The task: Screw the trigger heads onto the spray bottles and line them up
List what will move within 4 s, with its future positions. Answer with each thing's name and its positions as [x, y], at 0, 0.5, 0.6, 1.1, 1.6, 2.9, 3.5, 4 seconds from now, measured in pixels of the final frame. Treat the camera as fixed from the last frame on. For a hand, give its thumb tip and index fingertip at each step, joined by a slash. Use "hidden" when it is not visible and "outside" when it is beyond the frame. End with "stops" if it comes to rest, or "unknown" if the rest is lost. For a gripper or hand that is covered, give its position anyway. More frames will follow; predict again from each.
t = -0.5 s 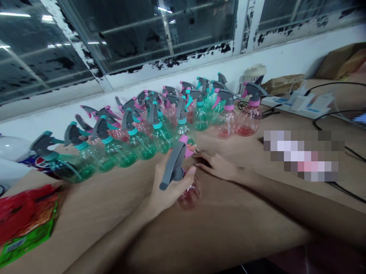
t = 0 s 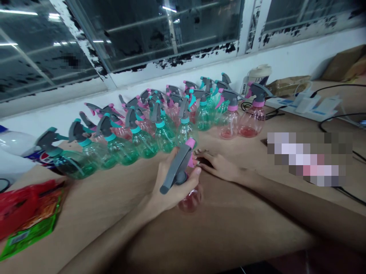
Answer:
pink spray bottle with grey trigger head: [187, 188] [193, 179] [200, 176] [212, 135] [208, 127] [206, 129] stops
pink spray bottle with grey trigger head: [230, 121] [230, 121] [230, 121] [230, 121] [230, 121] [216, 171] [189, 194] [172, 212]
left hand: [197, 168]/[193, 162] [196, 165]/[194, 154] [203, 157]/[203, 147] [221, 117]/[215, 113] [219, 109]/[213, 109] [209, 193]/[197, 161] [174, 200]/[162, 168] [182, 186]/[171, 162]
right hand: [200, 165]/[195, 158] [206, 164]/[202, 156] [213, 164]/[207, 156] [253, 171]/[245, 161] [237, 128]/[242, 118] [218, 186]/[221, 160] [184, 214]/[196, 181] [172, 260]/[173, 207]

